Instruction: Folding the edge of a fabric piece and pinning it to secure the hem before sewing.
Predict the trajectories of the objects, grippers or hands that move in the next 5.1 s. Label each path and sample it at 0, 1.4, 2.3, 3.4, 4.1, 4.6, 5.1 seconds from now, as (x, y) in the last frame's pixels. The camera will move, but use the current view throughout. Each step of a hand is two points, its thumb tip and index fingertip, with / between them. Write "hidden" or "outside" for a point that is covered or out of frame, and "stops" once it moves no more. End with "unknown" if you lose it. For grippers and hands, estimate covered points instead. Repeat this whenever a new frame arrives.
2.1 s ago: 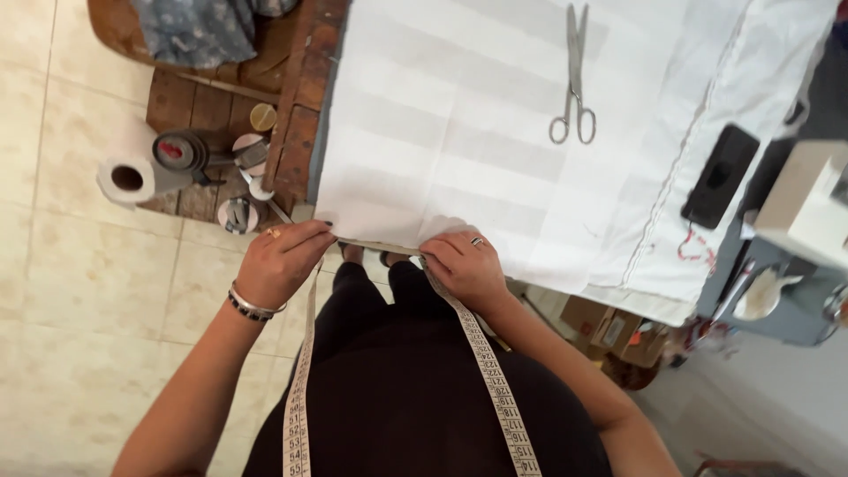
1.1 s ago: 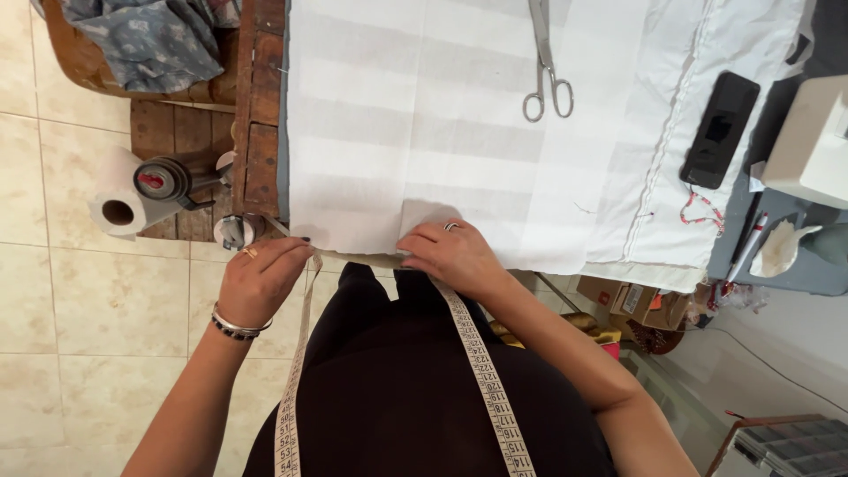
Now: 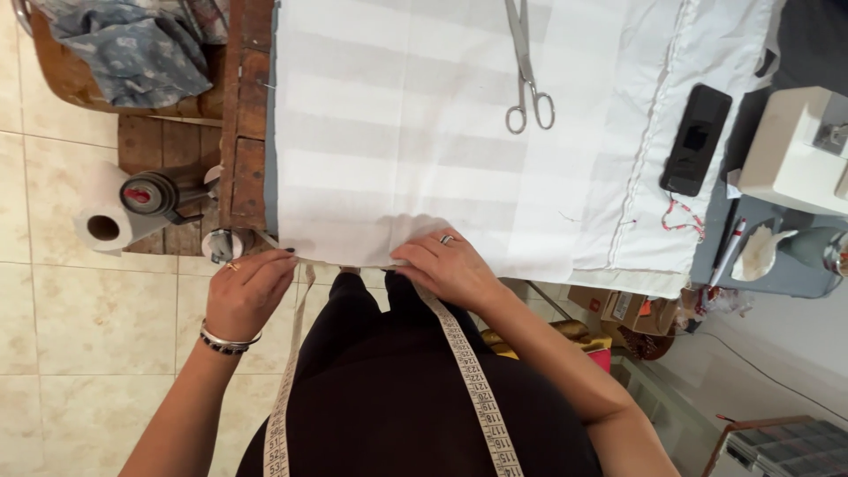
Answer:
white striped fabric piece: (429, 113) (447, 127) (455, 129) (473, 129) (486, 143) (478, 146) (468, 142)
left hand: (292, 263)/(293, 264) (440, 263)/(442, 262) (487, 263)/(489, 262) (478, 262)/(482, 255) (522, 285)/(521, 272) (519, 270)/(525, 266) (519, 277)/(524, 267)
right hand: (396, 268)/(394, 254) (516, 265)/(515, 264) (547, 273)/(553, 257) (592, 258)/(591, 248) (588, 265)/(583, 267) (588, 272)/(577, 271) (540, 278)/(548, 277)

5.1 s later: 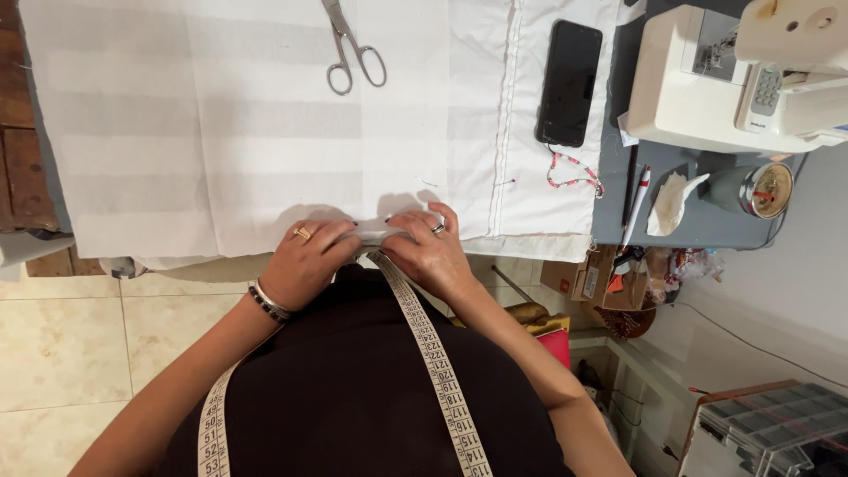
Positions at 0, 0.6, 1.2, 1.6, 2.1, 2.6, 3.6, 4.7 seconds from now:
left hand: (352, 249)/(360, 237) (364, 240)/(364, 237) (367, 237)/(366, 236) (369, 240)/(366, 238) (363, 232)/(361, 235) (359, 232)/(359, 238) (358, 238)/(361, 241) (362, 230)/(363, 233)
right hand: (384, 248)/(387, 246) (386, 249)/(389, 247) (385, 237)/(386, 236) (383, 236)/(385, 236) (383, 238)/(384, 236) (376, 241)/(377, 224) (378, 227)/(370, 224) (403, 235)/(408, 230)

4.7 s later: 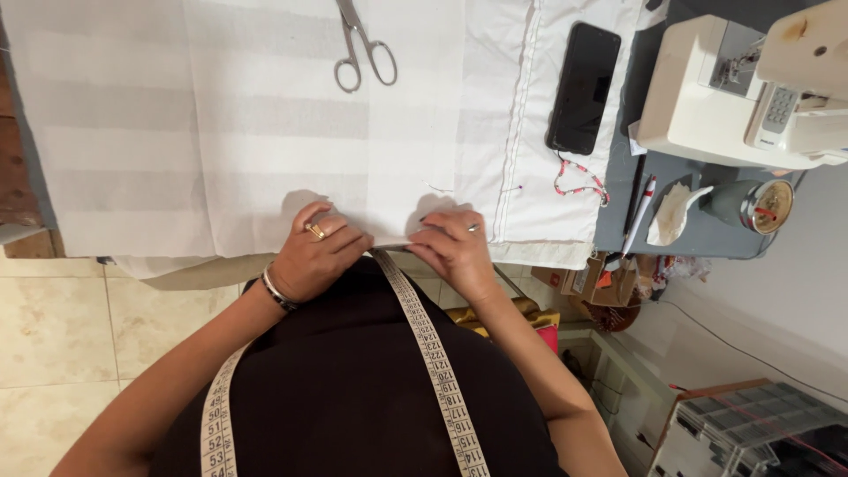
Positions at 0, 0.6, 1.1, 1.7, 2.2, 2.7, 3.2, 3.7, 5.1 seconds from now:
left hand: (369, 240)/(369, 242) (372, 238)/(370, 239) (375, 241)/(371, 239) (370, 245)/(375, 227) (349, 255)/(353, 249) (380, 241)/(386, 241) (375, 250)/(375, 245) (377, 248)/(372, 246) (352, 219)/(368, 206)
right hand: (410, 244)/(415, 239) (418, 246)/(424, 245) (438, 253)/(447, 228) (424, 252)/(434, 234) (434, 254)/(434, 253) (447, 238)/(446, 239) (399, 254)/(400, 252) (397, 253)/(399, 252) (384, 247)/(383, 249)

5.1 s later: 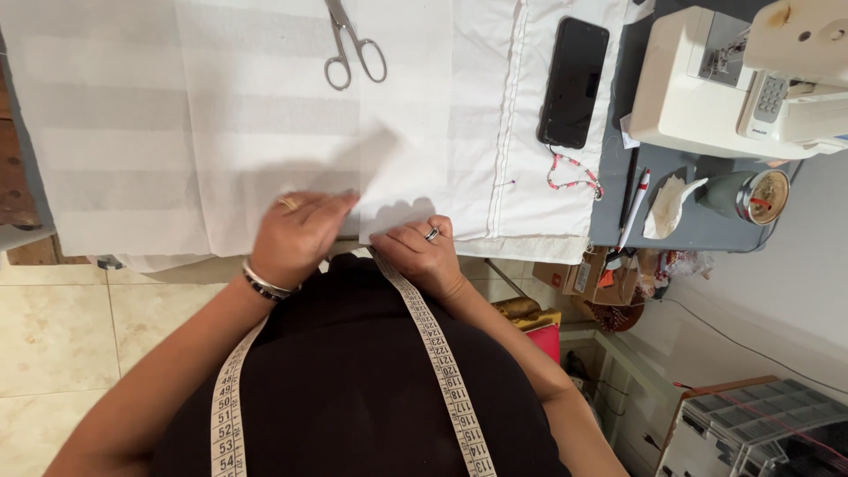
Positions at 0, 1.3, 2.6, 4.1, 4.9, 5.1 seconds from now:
left hand: (343, 212)/(358, 199) (348, 246)/(349, 246) (359, 241)/(356, 246) (366, 238)/(362, 236) stops
right hand: (375, 239)/(374, 242) (375, 246)/(374, 244) (377, 225)/(382, 230) (373, 240)/(375, 239) (421, 244)/(420, 237) (427, 162)/(419, 141)

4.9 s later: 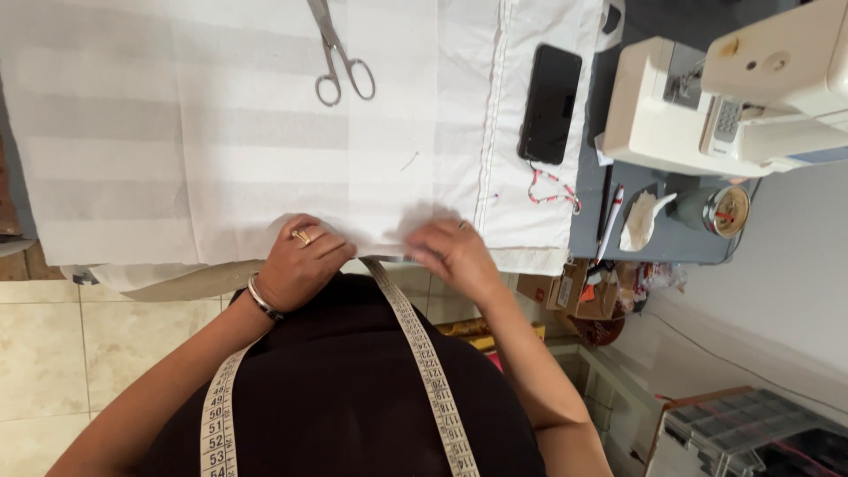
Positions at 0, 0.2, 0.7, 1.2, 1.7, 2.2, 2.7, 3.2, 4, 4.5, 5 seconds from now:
white striped fabric piece: (235, 107) (236, 107) (236, 110) (241, 107) (231, 108) (229, 106) (228, 99) (230, 99) (234, 96) (239, 95) (227, 89)
small sewing pin: (409, 160) (409, 175) (408, 210) (367, 270) (361, 256) (357, 252) hidden hidden hidden hidden hidden
left hand: (350, 251)/(352, 249) (351, 249)/(351, 249) (357, 244)/(346, 248) (358, 249)/(353, 246) (355, 251)/(354, 249) (354, 251)/(347, 251) (354, 250)/(348, 249) (354, 252)/(351, 249) (349, 249)/(354, 250) (347, 248)/(354, 239) (234, 256)/(235, 253)
right hand: (406, 252)/(406, 246) (412, 174)/(404, 153) (414, 227)/(408, 217) (369, 277)/(369, 273) (362, 264)/(365, 262) (359, 257)/(362, 256) (362, 260)/(361, 255) (368, 257)/(364, 255) (363, 251)/(369, 248) (368, 260)/(375, 241) (350, 261)/(351, 248)

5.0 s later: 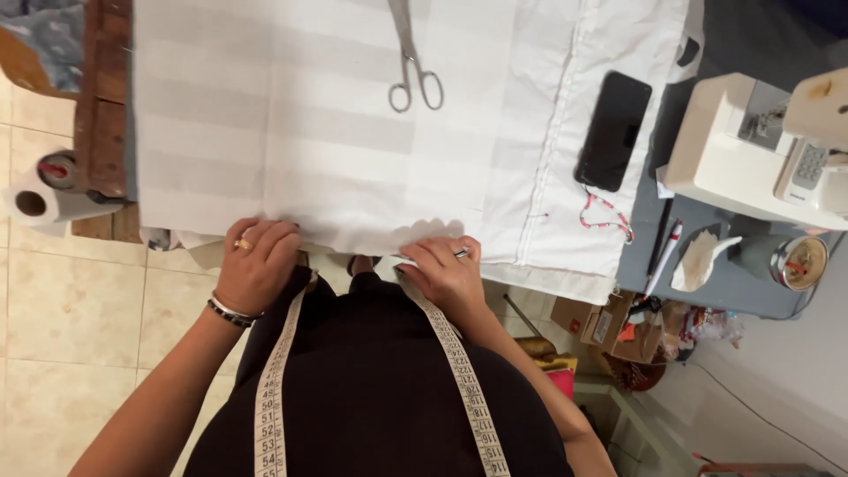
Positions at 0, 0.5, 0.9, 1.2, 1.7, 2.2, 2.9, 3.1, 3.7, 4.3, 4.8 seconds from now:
white striped fabric piece: (318, 95) (295, 96) (285, 96) (281, 93) (277, 89) (276, 88) (296, 85) (295, 85) (281, 80) (271, 55) (277, 55)
left hand: (297, 244)/(298, 241) (257, 263)/(258, 258) (230, 263)/(246, 253) (219, 252)/(234, 245) (207, 248)/(222, 243) (193, 239)/(202, 240) (207, 233)/(209, 237) (203, 230)/(207, 236) (191, 235)/(197, 239) (187, 243)/(199, 239) (187, 237)/(200, 232)
right hand: (400, 263)/(403, 251) (320, 256)/(313, 243) (291, 239)/(281, 233) (286, 250)/(286, 248) (273, 247)/(253, 233) (259, 243)/(259, 241) (312, 247)/(315, 246) (312, 247)/(316, 250) (242, 236)/(213, 223) (229, 237)/(220, 231) (258, 241)/(250, 233)

